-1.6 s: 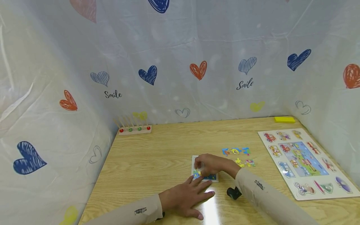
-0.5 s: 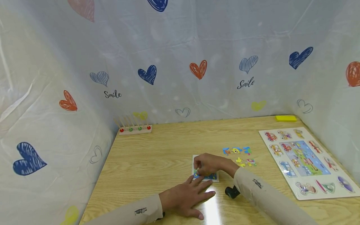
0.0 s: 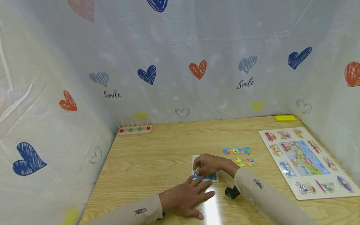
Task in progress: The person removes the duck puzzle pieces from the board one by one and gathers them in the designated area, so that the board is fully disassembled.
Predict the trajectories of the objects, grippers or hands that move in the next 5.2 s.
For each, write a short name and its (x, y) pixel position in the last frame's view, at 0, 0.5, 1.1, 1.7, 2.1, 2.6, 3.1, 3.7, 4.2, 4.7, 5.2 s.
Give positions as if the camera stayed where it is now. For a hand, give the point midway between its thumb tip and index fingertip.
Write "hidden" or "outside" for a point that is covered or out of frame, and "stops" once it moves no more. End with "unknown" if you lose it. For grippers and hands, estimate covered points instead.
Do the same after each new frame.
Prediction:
green and blue corner puzzle piece: (196, 174) (196, 171) (202, 165) (211, 164) (218, 162) (226, 166) (231, 170) (230, 174) stops
right hand: (194, 173) (194, 171) (198, 165) (209, 161) (215, 160) (226, 164) (231, 168) (230, 173) stops

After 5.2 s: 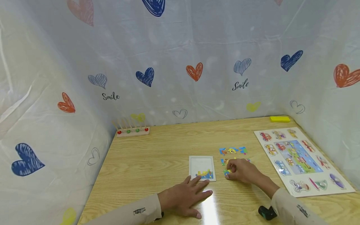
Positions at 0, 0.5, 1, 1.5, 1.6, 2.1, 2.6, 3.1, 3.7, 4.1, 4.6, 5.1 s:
right hand: (226, 175) (225, 173) (221, 169) (214, 168) (211, 168) (205, 169) (203, 173) (204, 174) stops

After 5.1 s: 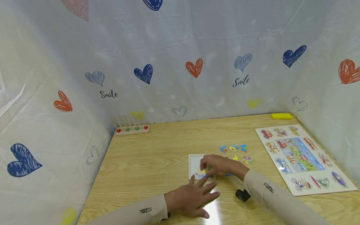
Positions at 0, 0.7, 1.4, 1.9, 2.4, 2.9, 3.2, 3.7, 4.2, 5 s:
yellow and blue edge puzzle piece: (202, 173) (201, 173) (201, 168) (209, 160) (219, 158) (225, 160) (229, 162) (237, 165) (240, 171) (240, 172)
right hand: (203, 175) (202, 173) (201, 170) (208, 161) (216, 157) (223, 158) (228, 160) (235, 165) (239, 171) (239, 173)

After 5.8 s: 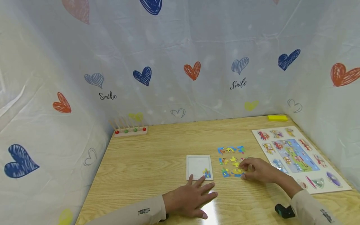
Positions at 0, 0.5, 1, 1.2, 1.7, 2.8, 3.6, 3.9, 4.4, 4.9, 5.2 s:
blue and yellow corner puzzle piece: (207, 174) (207, 174) (207, 174) (207, 174) (207, 174) (205, 174) (203, 174) (204, 173) (209, 167) (216, 165) (221, 166)
left hand: (212, 206) (212, 206) (200, 196) (197, 194) stops
right hand: (239, 171) (236, 168) (227, 168) (222, 169) (209, 172) (204, 175) (201, 174) (202, 172) (206, 166) (214, 164) (219, 165)

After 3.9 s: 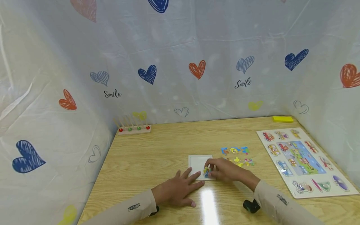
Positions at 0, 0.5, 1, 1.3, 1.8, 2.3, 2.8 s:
blue and yellow corner puzzle piece: (208, 173) (212, 167) (220, 165) (224, 167) (242, 166) (252, 172) (252, 174)
right hand: (206, 172) (209, 165) (218, 165) (223, 165) (240, 165) (250, 169) (252, 174)

